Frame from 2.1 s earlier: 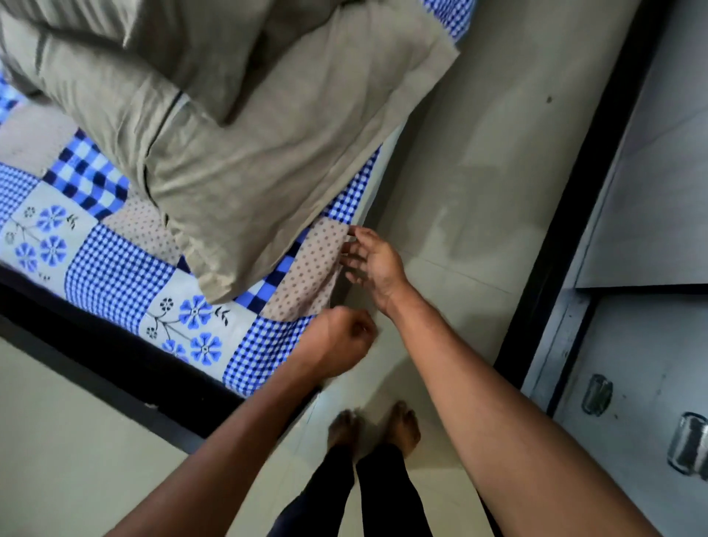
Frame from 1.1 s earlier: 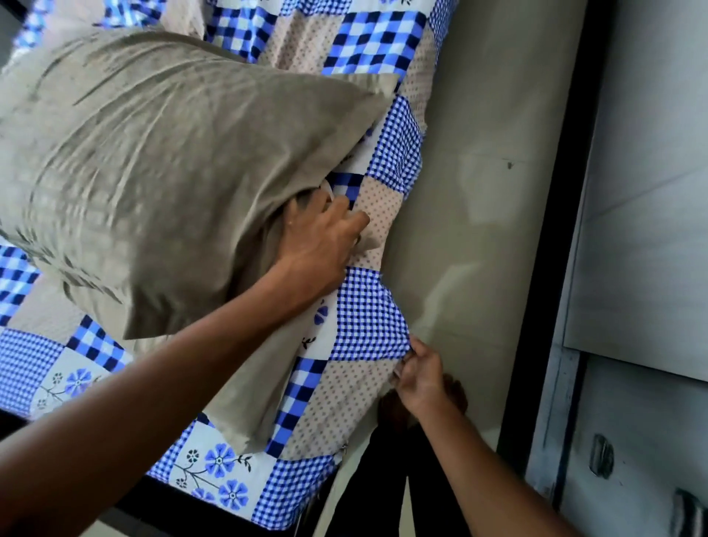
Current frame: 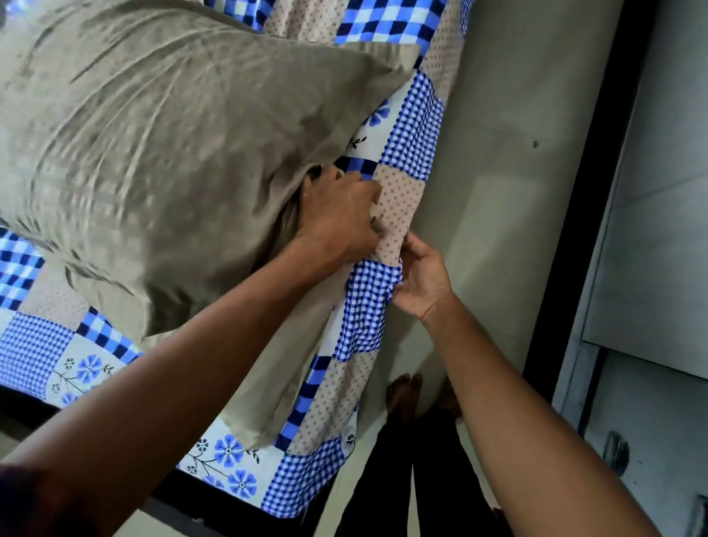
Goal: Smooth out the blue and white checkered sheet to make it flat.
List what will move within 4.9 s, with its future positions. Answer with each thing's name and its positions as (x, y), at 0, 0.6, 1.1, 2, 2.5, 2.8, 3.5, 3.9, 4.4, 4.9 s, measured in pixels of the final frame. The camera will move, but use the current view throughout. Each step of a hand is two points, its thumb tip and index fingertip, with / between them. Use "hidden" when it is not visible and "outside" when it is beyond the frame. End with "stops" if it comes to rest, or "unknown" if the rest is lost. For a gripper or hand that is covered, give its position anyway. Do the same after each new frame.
blue and white checkered patchwork sheet: (360, 293) (362, 297) (371, 133) outside outside outside outside outside outside outside
plain khaki pillow: (277, 360) (280, 363) (289, 347) (289, 347) (289, 347) hidden hidden hidden hidden hidden
left hand: (377, 225)/(371, 200) (386, 225)/(385, 205) (420, 203)/(423, 174) (442, 130)/(439, 120) outside outside outside outside outside outside
right hand: (400, 234)/(374, 229) (427, 271)/(435, 259) (395, 264)/(404, 255) (479, 101)/(470, 95) outside outside outside outside outside outside

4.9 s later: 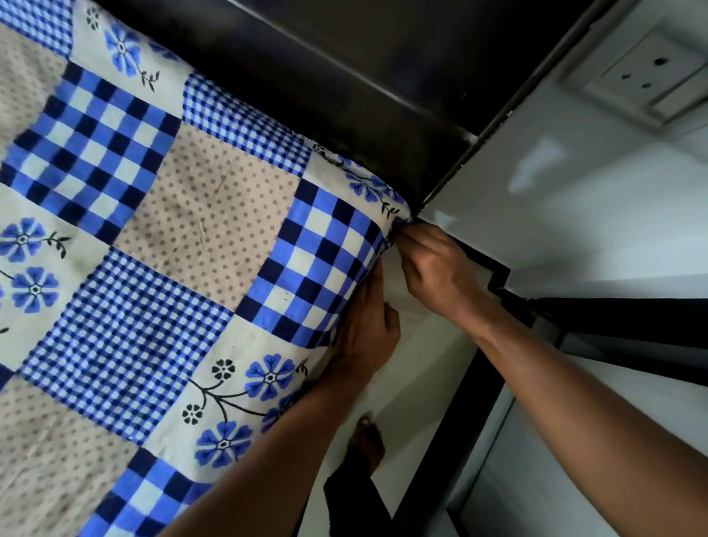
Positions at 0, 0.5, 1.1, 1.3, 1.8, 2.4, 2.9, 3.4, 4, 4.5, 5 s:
blue and white checkered patchwork sheet: (155, 271) (145, 272) (149, 273) (147, 270) (171, 283) (109, 286) outside outside outside outside outside
left hand: (383, 306)/(372, 256) (390, 297)/(367, 257) (406, 301)/(368, 257) (417, 331)/(383, 276) (408, 305)/(365, 265) (388, 331)/(401, 309) (203, 263)/(161, 214) (181, 306)/(158, 259) (121, 335)/(76, 289) outside outside
right hand: (413, 250)/(397, 237) (373, 253)/(381, 252) (384, 261)/(378, 253) (380, 260)/(383, 256) (393, 279)/(374, 265) (406, 281)/(384, 267) (184, 250)/(190, 204) (165, 216)/(170, 163) (130, 230)/(149, 176) (76, 289)/(65, 236) (6, 464)/outside

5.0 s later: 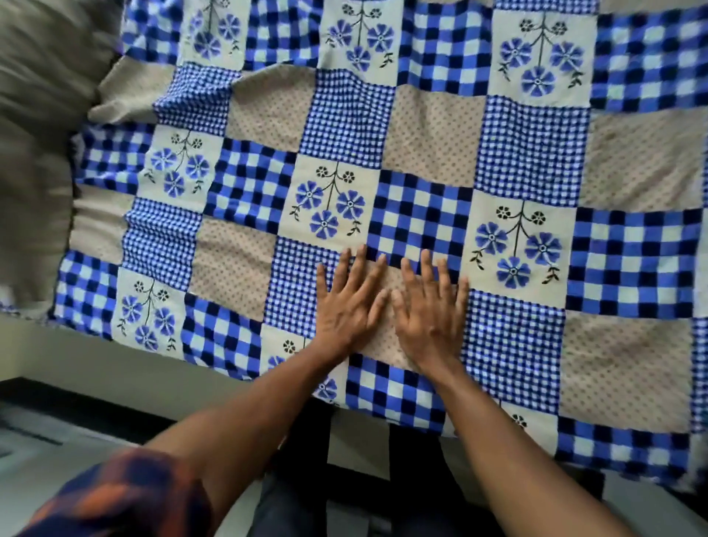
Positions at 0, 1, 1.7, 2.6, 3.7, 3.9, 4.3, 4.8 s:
blue and white checkered patchwork sheet: (398, 199) (273, 193) (204, 193) (344, 141) stops
khaki pillow with faint check texture: (39, 100) (39, 100) (39, 100) (39, 100) outside outside outside outside
left hand: (382, 294)/(376, 259) (263, 281)/(265, 250) (78, 315)/(74, 308) outside outside outside outside outside
right hand: (402, 295)/(412, 261) (280, 270)/(291, 237) (125, 275)/(129, 247) (37, 206)/(58, 197) unknown

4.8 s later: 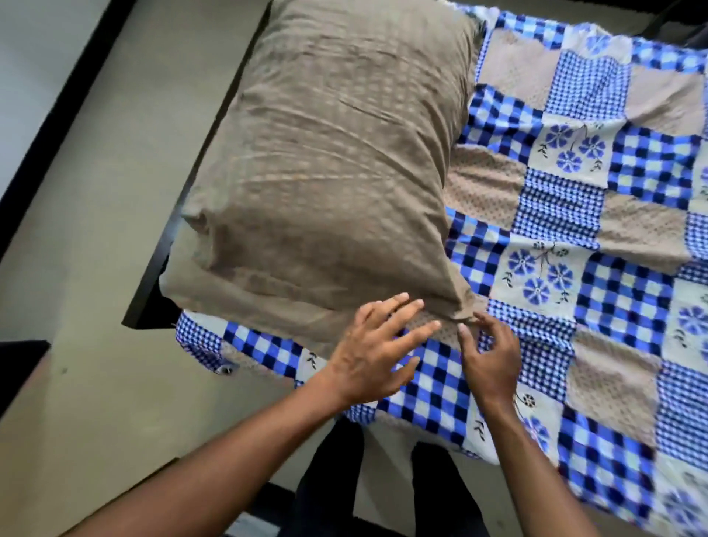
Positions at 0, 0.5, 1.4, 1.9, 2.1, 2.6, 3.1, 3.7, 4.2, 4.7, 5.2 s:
blue and white checkered patchwork sheet: (542, 266) (580, 303) (593, 313) (575, 324) (583, 321) (591, 318) (640, 333) (646, 334) (630, 323) (631, 334) (579, 336)
left hand: (416, 359)/(436, 323) (337, 313)/(369, 281) (404, 417)/(390, 372) (384, 416)/(371, 416) (453, 413)/(446, 404) (469, 443)/(459, 436) (572, 400)/(577, 376) (551, 309)/(542, 274) (618, 381)/(608, 337) (504, 381)/(490, 340) (390, 364)/(374, 331)
right hand: (461, 323)/(472, 316) (369, 444)/(374, 398) (480, 396)/(483, 358) (472, 410)/(475, 375) (446, 472)/(452, 428) (541, 365)/(558, 330) (506, 468)/(503, 449) (663, 394)/(699, 375) (655, 393)/(666, 375) (644, 406)/(670, 384) (475, 384)/(491, 351)

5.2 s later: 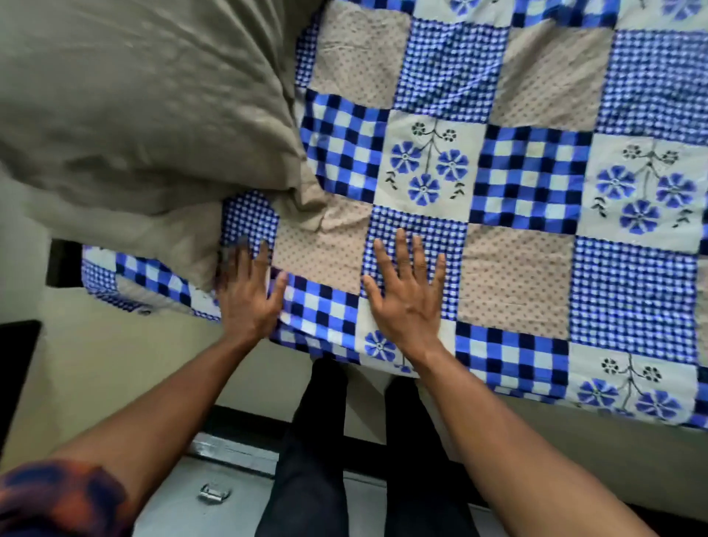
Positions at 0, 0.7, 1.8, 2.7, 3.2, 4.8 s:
blue and white checkered patchwork sheet: (476, 205) (398, 234) (256, 281) (244, 283) (245, 285) (235, 284)
plain khaki pillow: (138, 233) (138, 233) (109, 180) (127, 161) (148, 201) (148, 201)
left hand: (280, 276)/(262, 244) (153, 313)/(146, 310) (117, 297)/(138, 302) (89, 278)/(97, 286) (98, 299)/(126, 289) (93, 269)/(116, 266)
right hand: (370, 280)/(386, 242) (221, 348)/(220, 317) (131, 215)/(102, 182) (102, 208)/(70, 195) (150, 346)/(142, 333) (136, 334)/(134, 317)

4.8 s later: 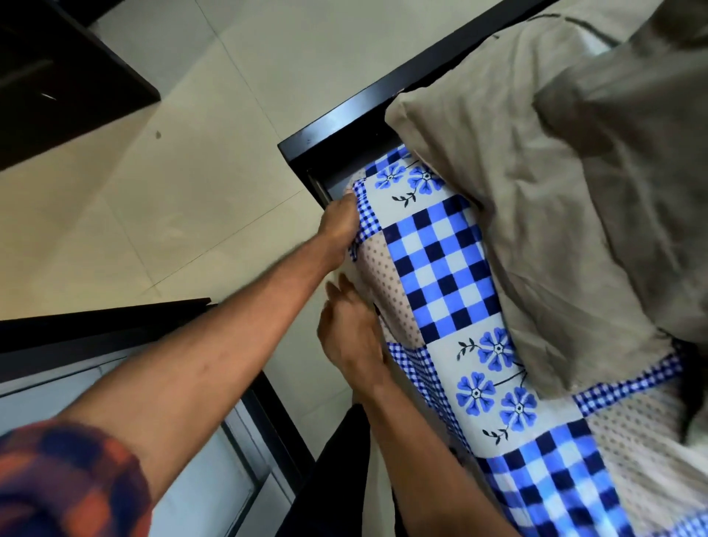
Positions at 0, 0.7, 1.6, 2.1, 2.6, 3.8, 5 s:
blue and white checkered patchwork sheet: (509, 399) (630, 444) outside outside outside outside outside
left hand: (354, 191)/(371, 208) (312, 216)/(329, 214) (466, 346)/(467, 296) (679, 508)/outside outside outside outside
right hand: (333, 302)/(338, 275) (370, 225)/(368, 201) (508, 456)/(545, 404) (683, 517)/outside outside outside outside

